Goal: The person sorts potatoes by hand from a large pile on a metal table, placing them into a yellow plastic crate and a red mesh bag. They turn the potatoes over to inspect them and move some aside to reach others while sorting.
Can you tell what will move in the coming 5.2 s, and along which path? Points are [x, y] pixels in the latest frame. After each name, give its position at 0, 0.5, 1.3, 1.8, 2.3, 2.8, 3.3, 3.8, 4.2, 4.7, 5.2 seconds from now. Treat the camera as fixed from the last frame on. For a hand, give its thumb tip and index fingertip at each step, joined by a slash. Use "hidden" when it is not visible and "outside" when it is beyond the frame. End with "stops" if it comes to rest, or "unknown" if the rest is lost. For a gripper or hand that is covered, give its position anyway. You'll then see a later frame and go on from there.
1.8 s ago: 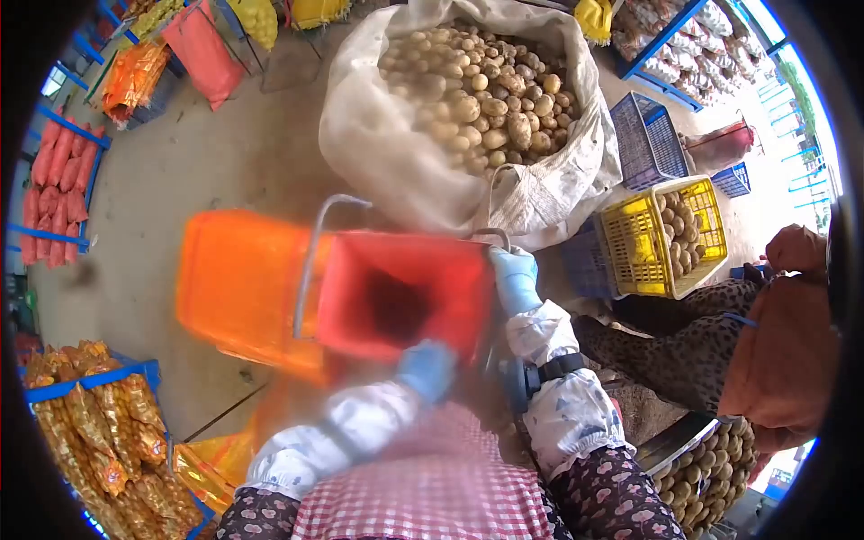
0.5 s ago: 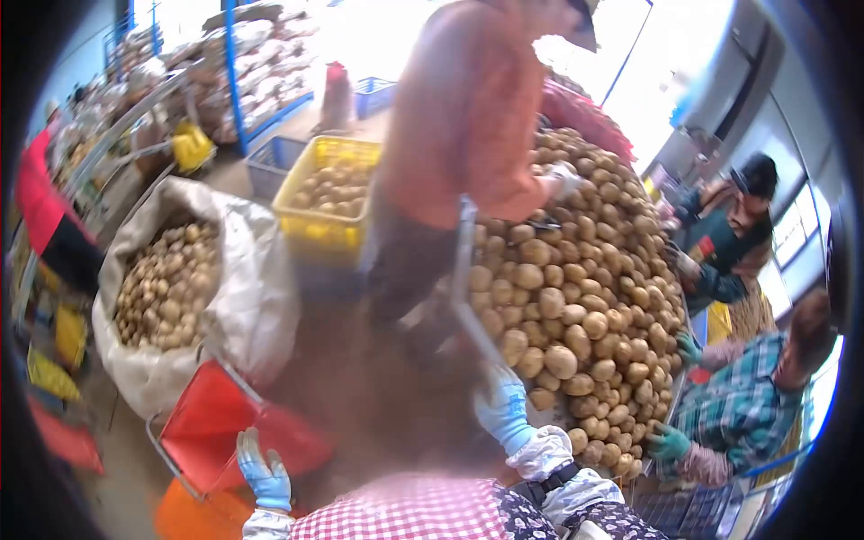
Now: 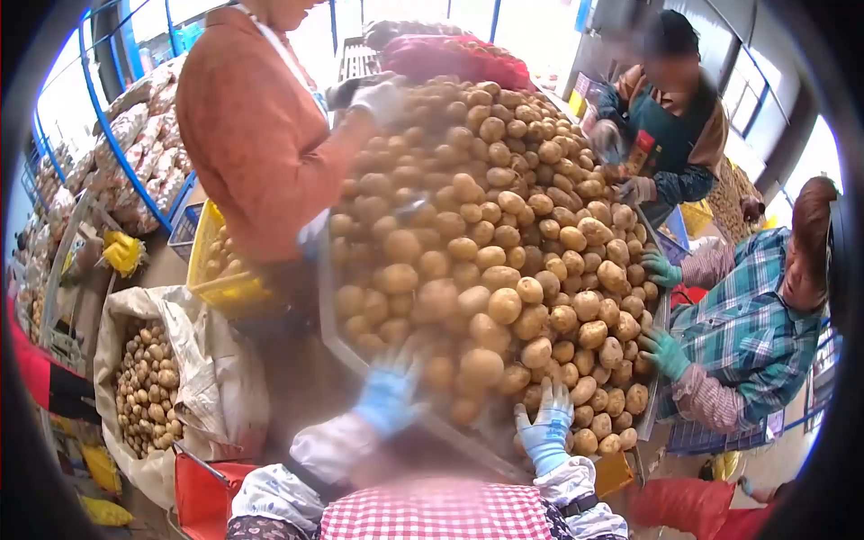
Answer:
large round potato: [481, 367] [486, 344] [498, 290] [333, 341] hidden hidden hidden hidden hidden hidden hidden
round golden potato: hidden hidden hidden hidden hidden hidden hidden [579, 410] [544, 395] [536, 414] [528, 432]
brown oval potato: hidden hidden hidden hidden hidden hidden [579, 441] [589, 469] [594, 477] [589, 460] [569, 450]
left hand: [428, 400]/[424, 348] [484, 353]/[486, 338] [473, 258]/[515, 274] [319, 320]/[343, 317] [210, 273]/[221, 268] [494, 400]/[523, 361] [567, 350]/[586, 322] [565, 420]/[587, 388] [542, 388]/[546, 393] [604, 479]/[605, 446] [531, 405]/[541, 414]
right hand: [517, 412]/[546, 380] [524, 403]/[552, 376] [525, 397]/[553, 362] [559, 403]/[582, 371] [560, 397]/[580, 365] [550, 434]/[570, 406] [601, 480]/[618, 472] [600, 467]/[609, 457] [606, 476]/[596, 468] [588, 476]/[594, 457] [562, 459]/[583, 439]

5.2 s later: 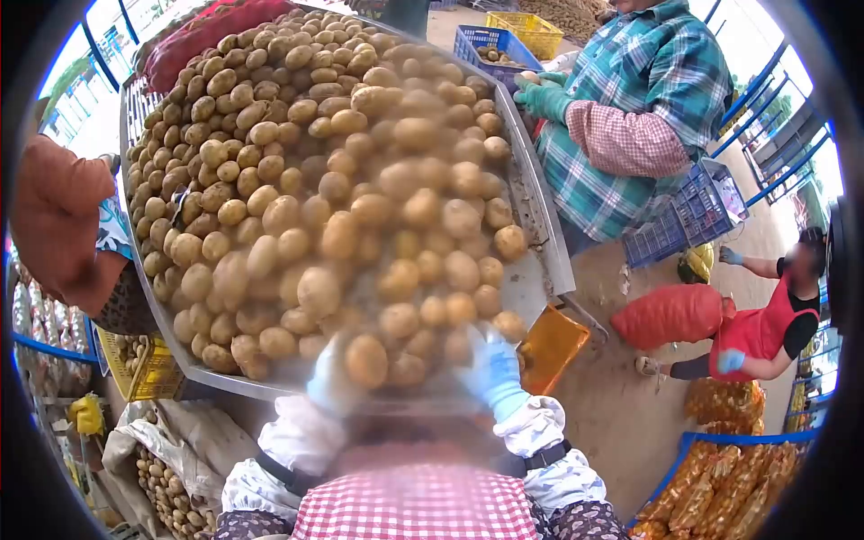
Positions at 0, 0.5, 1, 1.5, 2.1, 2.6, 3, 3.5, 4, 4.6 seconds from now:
round golden potato: [366, 360] [420, 409] hidden hidden [403, 411] [338, 371] [347, 351] [324, 336] [313, 339] [298, 362]
brown oval potato: [459, 348] [453, 363] [448, 363] [419, 365] [424, 361] [354, 322] hidden hidden hidden hidden
left hand: [345, 328]/[370, 331] [421, 372]/[426, 348] [427, 381]/[433, 350] [424, 385]/[411, 333] [405, 355]/[438, 351] [317, 310]/[366, 325] [331, 305]/[362, 313] [313, 304]/[345, 311] [307, 308]/[339, 315] [272, 304]/[324, 305]
right hand: [457, 363]/[471, 326] [467, 357]/[463, 347] [461, 355]/[454, 347] [450, 345]/[443, 342] [418, 366]/[423, 336] [456, 365]/[459, 339] [461, 351]/[466, 323] [449, 327]/[449, 299] [437, 253]/[458, 229] [460, 298]/[476, 266]

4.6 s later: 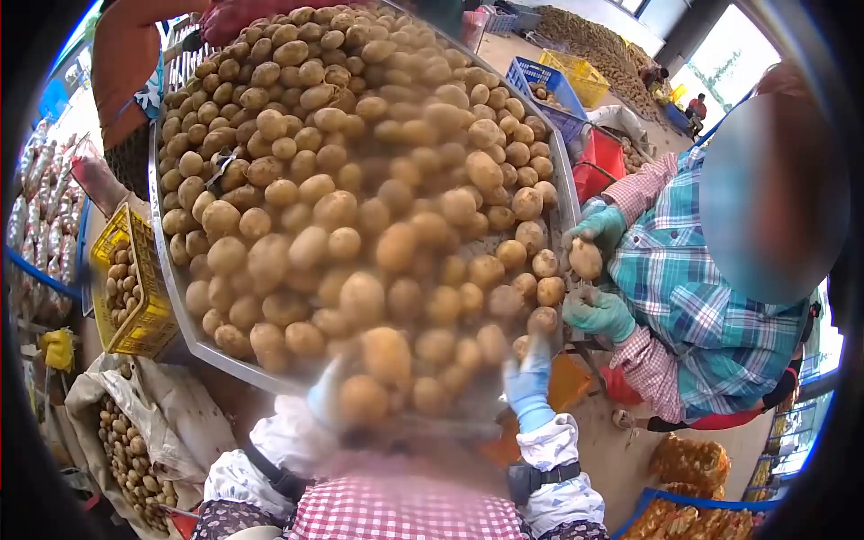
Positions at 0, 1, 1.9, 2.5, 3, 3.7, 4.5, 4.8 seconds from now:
round golden potato: [362, 400] [337, 411] [242, 410] [133, 361] hidden hidden hidden hidden
large oval potato: [386, 355] [344, 363] [240, 360] [129, 332] hidden hidden hidden hidden
blemished potato: hidden [436, 358] [332, 366] [118, 349] hidden hidden hidden hidden
left hand: [345, 341]/[391, 345] [302, 350]/[354, 358] [216, 360]/[257, 340] [119, 340]/[124, 341] [189, 324]/[164, 292] [343, 361]/[338, 312] [385, 361]/[389, 336] [389, 374]/[399, 342]
right hand: [505, 355]/[525, 330] [427, 374]/[445, 345] [349, 327]/[346, 313] [304, 340]/[309, 308] [360, 315]/[377, 278] [454, 374]/[486, 346] [475, 392]/[484, 369] [456, 390]/[456, 370]

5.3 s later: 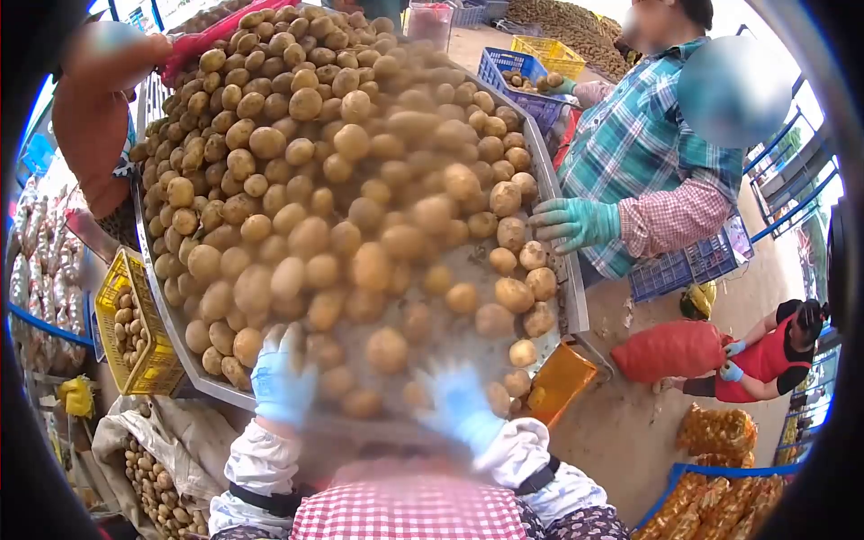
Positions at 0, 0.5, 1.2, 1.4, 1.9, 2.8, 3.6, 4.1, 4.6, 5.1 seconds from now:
handful of small potatoes: hidden hidden hidden hidden hidden [321, 290] [217, 330] [130, 446] outside hidden
left hand: [308, 359]/[295, 323] [344, 370]/[339, 337] [302, 374]/[292, 346] [295, 369]/[285, 342] [265, 343]/[258, 317] [128, 319]/[162, 306] [110, 341]/[120, 330] [100, 455]/[93, 429] outside [235, 358]/[225, 302]
right hand: [419, 401]/[422, 362] [531, 362]/[547, 349] [489, 266]/[498, 248] [483, 270]/[490, 250] [367, 257]/[381, 233] [272, 218]/[238, 250] [147, 280]/[162, 324] [107, 440]/[88, 419] [185, 290]/[180, 253] [374, 354]/[386, 304]

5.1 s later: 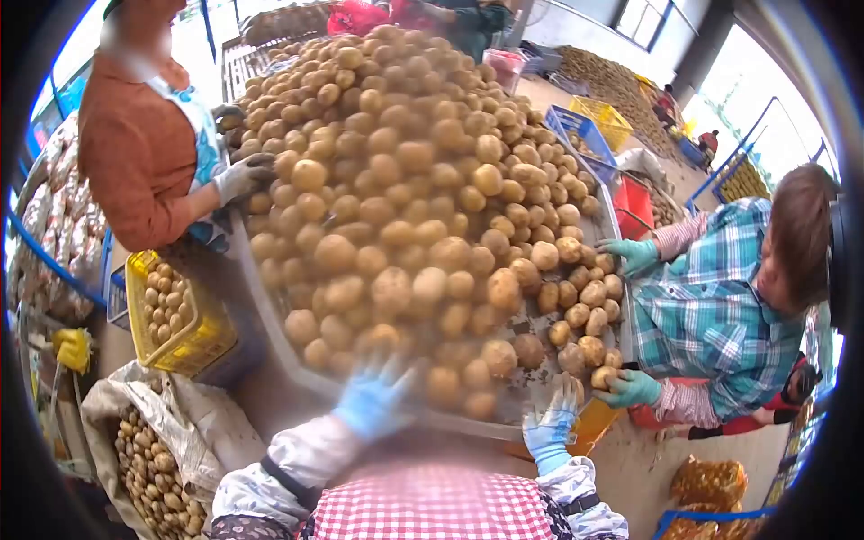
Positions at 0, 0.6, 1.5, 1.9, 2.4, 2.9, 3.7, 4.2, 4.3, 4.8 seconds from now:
large golden potato: hidden [580, 387] [568, 396] [594, 394] [571, 397] [535, 433] [479, 410] [492, 411] [493, 411] [484, 417]
left hand: [412, 411]/[412, 361] [523, 408]/[537, 374] [498, 410]/[489, 358] [539, 406]/[543, 371] [578, 411]/[569, 373] [535, 416]/[538, 409] [469, 396]/[481, 383] [475, 395]/[499, 391] [480, 402]/[490, 388] [474, 403]/[483, 390]
right hand: [527, 409]/[558, 380] [557, 418]/[572, 392] [565, 419]/[589, 395] [613, 393]/[593, 381] [600, 382]/[587, 386] [588, 465]/[587, 451] [558, 421]/[563, 401] [562, 408]/[574, 384] [570, 385]/[589, 362] [533, 349]/[548, 326]

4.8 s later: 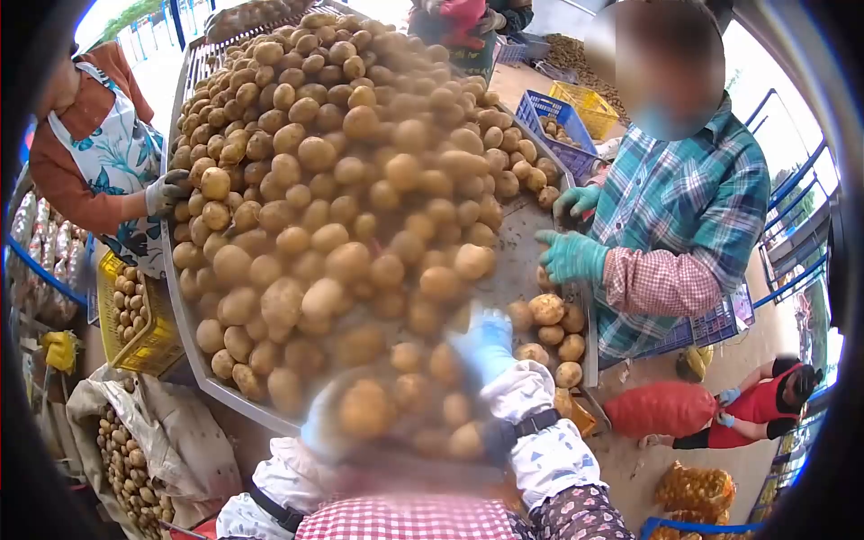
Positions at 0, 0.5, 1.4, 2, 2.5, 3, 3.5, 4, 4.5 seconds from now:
large golden potato: [366, 408] [375, 414] [329, 402] [340, 409] [343, 403] [350, 406] [361, 416] [378, 417] [405, 425]
oval golden potato: [447, 362] [405, 357] [327, 351] [340, 360] [343, 352] [348, 356] [361, 364] [381, 368] [410, 372]
tan oval potato: hidden hidden [454, 322] [471, 333] hidden hidden hidden hidden hidden
left hand: [348, 387]/[369, 375] [361, 364]/[398, 363] [299, 343]/[356, 348] [311, 353]/[361, 354] [315, 350]/[356, 347] [323, 352]/[367, 350] [334, 359]/[381, 360] [356, 358]/[405, 357] [380, 367]/[429, 369]
right hand: [452, 334]/[472, 307] [441, 362]/[459, 319] [484, 340]/[506, 317] [492, 318]/[468, 313] [446, 394]/[466, 355] [487, 414]/[500, 384] [495, 342]/[504, 317] [533, 357]/[515, 350] [547, 349]/[565, 325]

